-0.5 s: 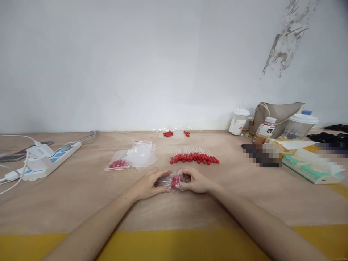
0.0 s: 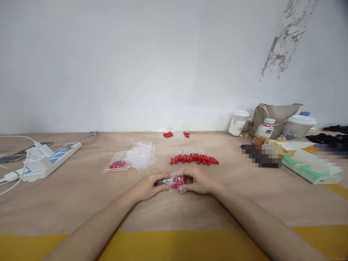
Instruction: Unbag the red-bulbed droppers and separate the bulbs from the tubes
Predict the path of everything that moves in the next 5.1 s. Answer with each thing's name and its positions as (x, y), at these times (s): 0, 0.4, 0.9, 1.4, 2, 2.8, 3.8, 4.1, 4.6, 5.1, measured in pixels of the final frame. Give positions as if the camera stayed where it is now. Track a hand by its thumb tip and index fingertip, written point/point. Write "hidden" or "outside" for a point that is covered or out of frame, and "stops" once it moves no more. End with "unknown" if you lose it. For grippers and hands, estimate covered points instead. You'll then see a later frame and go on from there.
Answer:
bunch of red-bulbed droppers: (179, 179) (182, 177) (183, 172) (189, 144) (168, 157) (169, 159) stops
bunch of red-bulbed droppers: hidden (173, 185) (172, 183) (171, 185) (171, 185) (171, 184) (181, 178) (186, 173) (190, 173) (195, 147)
left hand: (169, 187)/(173, 176) (169, 186)/(172, 174) (168, 185)/(171, 174) (166, 193)/(170, 174) (163, 195)/(168, 176) (165, 185)/(170, 176) (168, 183)/(173, 174) (167, 183)/(171, 173) (166, 186)/(160, 183) (167, 189)/(175, 178)
right hand: (181, 190)/(176, 179) (185, 179)/(179, 173) (187, 176)/(185, 170) (194, 142)/(194, 139) (167, 163)/(164, 164) (183, 177)/(181, 179) (182, 185)/(180, 182) (186, 179)/(186, 171) (190, 168)/(194, 167) (200, 145)/(201, 144)

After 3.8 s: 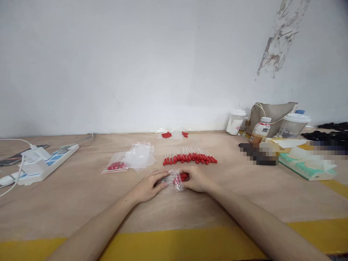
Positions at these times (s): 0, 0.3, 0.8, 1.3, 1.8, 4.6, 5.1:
clear zip bag: (169, 181) (169, 180) (166, 182) (166, 183) (144, 200) hidden hidden
clear zip bag: (118, 162) (118, 162) (118, 162) (118, 162) (118, 162) hidden (161, 186)
bunch of red-bulbed droppers: (180, 178) (185, 173) (189, 172) (193, 146) (168, 154) hidden hidden
left hand: (167, 184)/(172, 174) (166, 183)/(170, 173) (165, 186)/(159, 183) (166, 189)/(174, 177) (157, 186)/(156, 177) unknown
right hand: (181, 184)/(179, 181) (185, 178)/(185, 170) (188, 168)/(192, 166) (198, 144)/(199, 143) (170, 155)/(167, 155) (182, 177)/(182, 178) (175, 186)/(174, 178)

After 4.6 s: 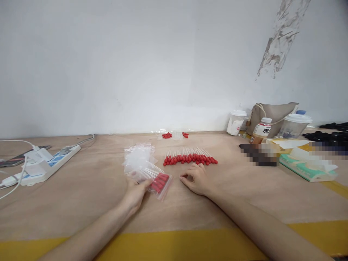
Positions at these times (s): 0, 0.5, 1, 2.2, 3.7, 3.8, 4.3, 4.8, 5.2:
pile of empty zip bags: (139, 157) (139, 157) (129, 159) stops
right hand: (182, 178)/(182, 179) (175, 187)/(174, 179) (174, 199)/(166, 183) (177, 185)/(177, 189) (177, 181)/(177, 185) (178, 181)/(177, 184) (177, 181)/(178, 185) (176, 183)/(177, 187) (184, 183)/(177, 184)

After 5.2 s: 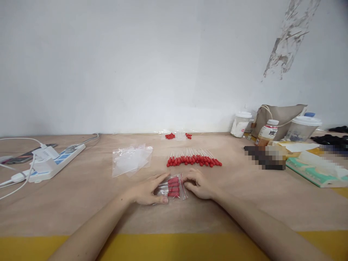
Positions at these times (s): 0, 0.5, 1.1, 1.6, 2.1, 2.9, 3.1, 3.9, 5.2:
bunch of red-bulbed droppers: hidden hidden (180, 181) (186, 176) (197, 169) (162, 159) (161, 161) (164, 162) (164, 162)
left hand: (166, 199)/(171, 173) (173, 193)/(176, 172) (174, 195)/(177, 176) (174, 195)/(177, 175) (174, 196)/(177, 176) (151, 149)/(162, 152) (153, 148)/(166, 153) (154, 150)/(160, 149) (173, 197)/(178, 177)
right hand: (188, 185)/(181, 185) (180, 185)/(180, 183) (183, 181)/(179, 180) (186, 180)/(186, 180) (199, 164)/(198, 168) (162, 160)/(161, 161) (159, 164)/(160, 161) (190, 179)/(189, 180) (183, 194)/(181, 188)

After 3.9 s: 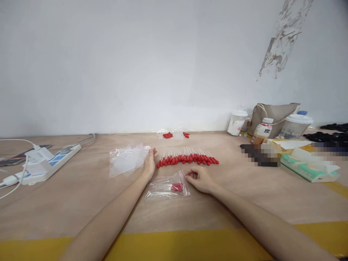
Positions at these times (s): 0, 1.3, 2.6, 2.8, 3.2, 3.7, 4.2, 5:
clear zip bag: (168, 188) (169, 189) (165, 189) (165, 189) (165, 189) (165, 189) (168, 190) (127, 158)
bunch of red-bulbed droppers: (173, 188) (177, 187) (186, 148) (170, 148) (160, 158) hidden hidden hidden
left hand: (151, 149)/(157, 149) (170, 196)/(176, 176) (150, 153)/(154, 153) (150, 148)/(156, 148) (150, 146)/(159, 147) (151, 146)/(159, 147) (170, 190)/(173, 176) (117, 159)/(114, 155)
right hand: (187, 178)/(187, 179) (181, 193)/(178, 187) (189, 146)/(189, 145) (169, 149)/(168, 148) (159, 160)/(160, 160) (176, 164)/(174, 159) (183, 203)/(173, 188) (186, 187)/(181, 179)

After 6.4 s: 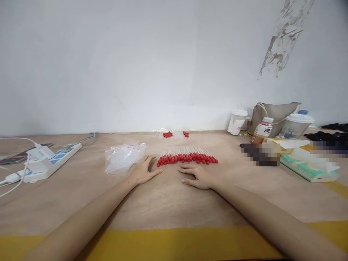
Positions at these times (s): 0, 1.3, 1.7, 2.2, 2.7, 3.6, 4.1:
red dropper bulb: hidden (169, 168) (170, 170) (172, 172) (173, 173) (145, 163) (147, 165)
left hand: (161, 170)/(157, 158) (166, 169)/(166, 169) (169, 172)/(170, 168) (172, 173)/(175, 172) (170, 174)/(176, 175) (150, 165)/(145, 163) (154, 167)/(147, 162)
right hand: (184, 183)/(179, 169) (183, 173)/(180, 162) (181, 171)/(178, 171) (184, 172)/(181, 173) (186, 172)/(182, 175) (184, 168)/(182, 171) (175, 180)/(182, 180)

